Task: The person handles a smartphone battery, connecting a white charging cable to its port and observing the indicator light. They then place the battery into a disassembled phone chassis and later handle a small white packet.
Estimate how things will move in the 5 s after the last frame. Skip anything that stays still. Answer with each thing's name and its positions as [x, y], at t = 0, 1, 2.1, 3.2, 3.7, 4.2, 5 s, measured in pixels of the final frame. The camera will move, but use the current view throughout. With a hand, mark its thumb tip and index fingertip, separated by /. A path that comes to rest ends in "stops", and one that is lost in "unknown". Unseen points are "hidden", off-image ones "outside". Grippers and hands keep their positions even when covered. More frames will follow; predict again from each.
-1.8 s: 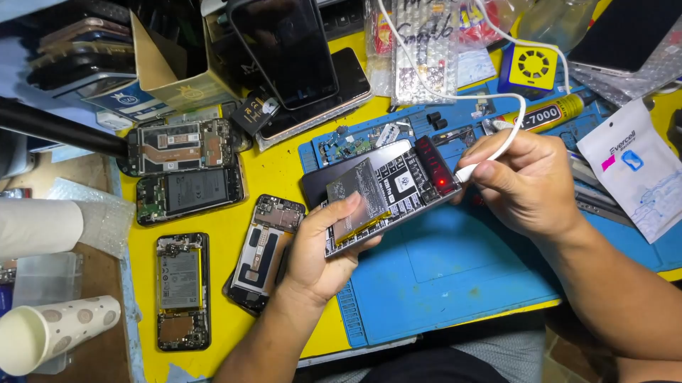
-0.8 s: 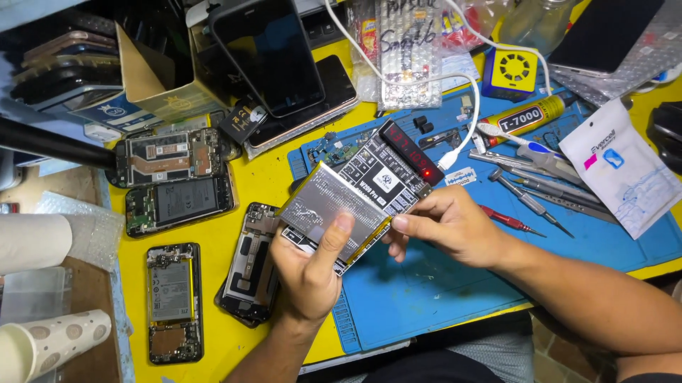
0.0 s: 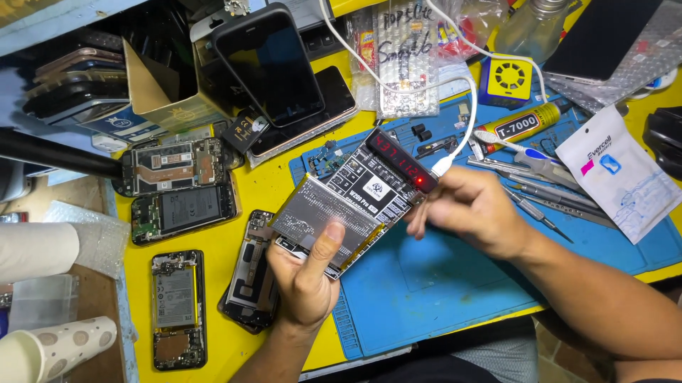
black battery tester board: [367, 191] [351, 172] [379, 242] [378, 241] [386, 262] [389, 269] [392, 274]
silver phone battery: [324, 223] [327, 211] hidden [394, 257] hidden hidden hidden
white charging cable: [428, 86] [385, 106] [391, 130] stops
left hand: [338, 228]/[326, 199] [333, 204]/[327, 175] [395, 240]/[391, 224] [413, 261]/[421, 235] [403, 255]/[408, 233] [386, 263]/[403, 238] [383, 262]/[400, 241]
right hand: [426, 212]/[409, 202] [398, 228]/[386, 199] [420, 218]/[433, 203] [426, 233]/[439, 224] [434, 242]/[424, 216] [437, 248]/[426, 229] [437, 250]/[427, 235]

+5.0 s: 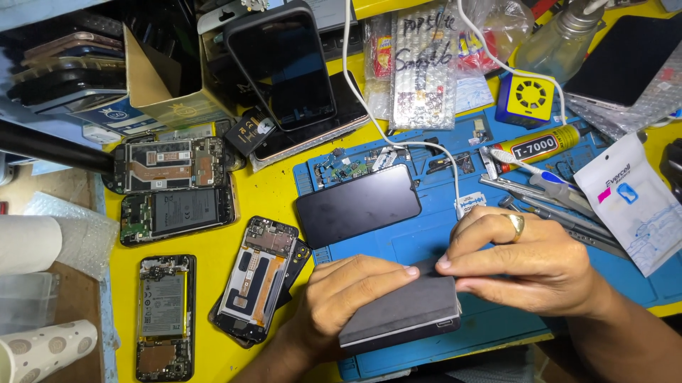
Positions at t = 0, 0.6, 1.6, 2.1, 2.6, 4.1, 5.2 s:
black battery tester board: [403, 309] [412, 313] [358, 231] [408, 259] [400, 252] [375, 234] [410, 193]
silver phone battery: hidden hidden [377, 253] [385, 263] [394, 273] [382, 268] [381, 234]
white charging cable: [400, 144] [400, 144] [400, 144] [380, 148] [379, 139] [319, 92] [319, 92]
left hand: [395, 296]/[413, 273] [385, 300]/[409, 279] [372, 268]/[361, 238] [391, 280]/[392, 250] [392, 279]/[394, 256] [387, 262]/[387, 235] [393, 268]/[378, 224]
right hand: [453, 285]/[444, 269] [456, 289]/[436, 274] [525, 127]/[523, 130] [462, 205]/[466, 204] [460, 236]/[459, 229] [406, 268]/[393, 213] [395, 244]/[400, 188]

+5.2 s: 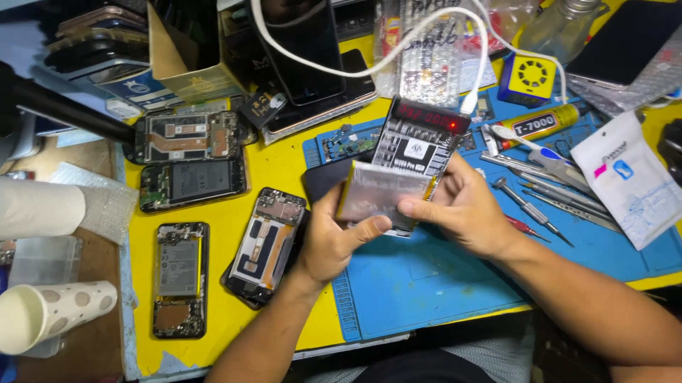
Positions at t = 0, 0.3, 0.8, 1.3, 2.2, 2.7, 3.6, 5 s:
black battery tester board: [413, 157] [409, 166] [369, 162] [375, 168] [377, 172] [377, 170] [383, 170] [389, 188]
silver phone battery: [386, 196] [370, 194] [327, 180] [329, 178] [331, 179] [333, 180] [335, 179] [394, 215]
white charging cable: [384, 62] [384, 62] [444, 79] [462, 79] [485, 84] [486, 82] [485, 77] [434, 89]
left hand: [396, 225]/[383, 186] [376, 206]/[380, 190] [336, 187]/[332, 166] [335, 190]/[303, 222] [339, 188]/[349, 184] [339, 189]/[345, 184] [341, 190]/[345, 184] [396, 220]/[389, 213]
right hand: [398, 207]/[405, 155] [390, 220]/[391, 169] [446, 162]/[439, 153] [451, 161]/[444, 159] [457, 181]/[455, 170] [455, 179]/[453, 169] [459, 166]/[453, 164] [432, 187]/[440, 176]

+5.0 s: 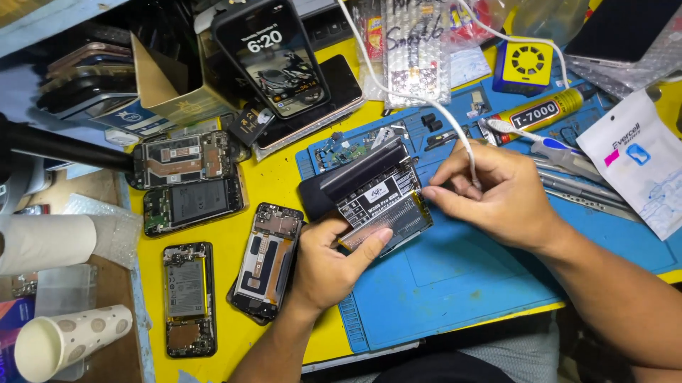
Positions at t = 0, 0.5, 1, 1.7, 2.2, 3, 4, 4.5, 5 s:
black battery tester board: [378, 200] [392, 205] [394, 201] [379, 205] [389, 230] [392, 233] [382, 203] [355, 186] [415, 214]
silver phone battery: [386, 228] [393, 228] [389, 226] [394, 227] hidden hidden [390, 231] [360, 217] [398, 239]
white charging cable: [410, 97] [387, 116] [368, 119] [395, 102] [395, 102] [395, 102] [395, 102] [396, 116] [394, 94]
left hand: [388, 234]/[381, 226] [394, 237]/[387, 214] [385, 236]/[381, 214] [392, 241]/[388, 216] [396, 245]/[394, 226] [389, 245]/[394, 224] [385, 241]/[384, 232] [360, 217]/[360, 211] [395, 246]/[400, 226]
right hand: [425, 195]/[432, 182] [427, 204]/[437, 197] [429, 199]/[436, 193] [439, 202]/[426, 173] [440, 225]/[422, 202] [436, 219]/[422, 205] [431, 197]/[417, 179] [458, 177]/[479, 171] [479, 177]/[475, 164]

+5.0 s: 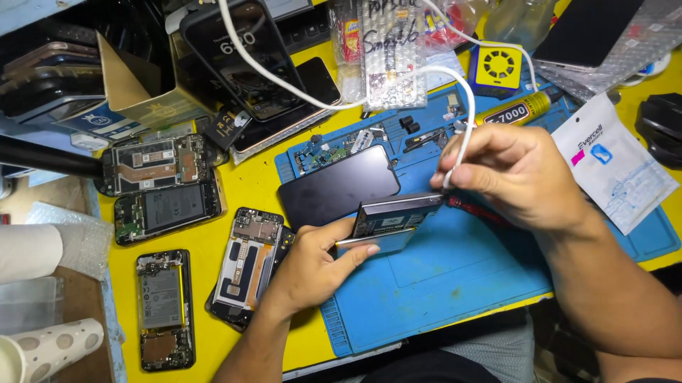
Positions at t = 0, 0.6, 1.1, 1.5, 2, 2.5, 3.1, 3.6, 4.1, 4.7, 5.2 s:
black battery tester board: [394, 216] [393, 218] [389, 215] [389, 213] [391, 213] [374, 201] [367, 204] [372, 207] [372, 209] [330, 208] [329, 222]
silver phone battery: [378, 242] [380, 242] [379, 240] [379, 240] [380, 240] [370, 238] [370, 235] [376, 236] [381, 243] [376, 220] [385, 220]
white charging cable: [368, 98] [378, 104] [374, 104] [372, 103] [374, 103] [405, 61] [364, 110] stops
left hand: [375, 249]/[380, 228] [377, 246]/[381, 226] [376, 245]/[379, 226] [375, 245]/[379, 225] [375, 246]/[378, 231] [370, 241]/[373, 220] [370, 241]/[368, 221] [375, 244]/[371, 231] [377, 248]/[378, 234] [366, 233]/[368, 201] [356, 232]/[355, 208]
right hand: [455, 179]/[451, 165] [443, 192]/[445, 185] [438, 189]/[440, 180] [439, 188]/[444, 178] [439, 187]/[441, 180] [450, 147]/[447, 121] [411, 208]/[413, 197] [413, 208]/[419, 200] [419, 212]/[424, 205] [387, 232]/[391, 185] [387, 176]/[357, 170]

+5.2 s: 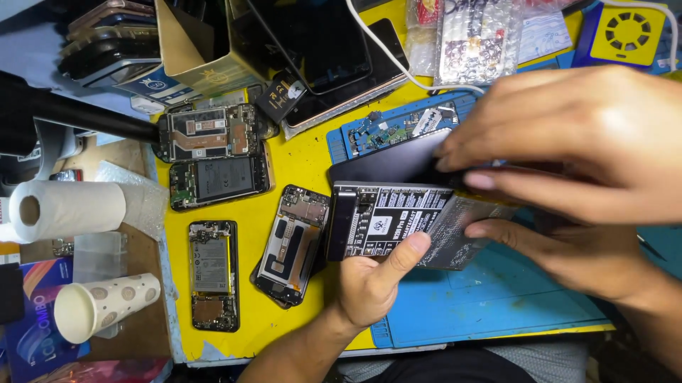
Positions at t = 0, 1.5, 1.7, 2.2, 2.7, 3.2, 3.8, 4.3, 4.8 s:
black battery tester board: [394, 223] [393, 244] [395, 242] [431, 192] [424, 180] [409, 211] [413, 264] [420, 269] [421, 272]
silver phone battery: [465, 230] [469, 245] [471, 243] [496, 192] [492, 181] [477, 202] [490, 240] stops
phone chassis with orange flex cable: [292, 243] [292, 243] [292, 243] [292, 243] [300, 245] [291, 254] [337, 252] [353, 251] [354, 250]
left hand: [422, 235]/[423, 206] [429, 250]/[435, 224] [429, 250]/[430, 212] [428, 269]/[415, 220] [318, 242]/[257, 205] [296, 241]/[284, 218] [340, 256]/[329, 230] [372, 256]/[357, 224] [373, 260]/[359, 222]
right hand: [483, 184]/[440, 170] [427, 181]/[402, 176] [485, 240]/[475, 189] [518, 179]/[522, 134] [500, 159]/[499, 125] [481, 181]/[464, 152] [491, 222]/[468, 187] [496, 223]/[475, 188] [495, 225]/[473, 189]

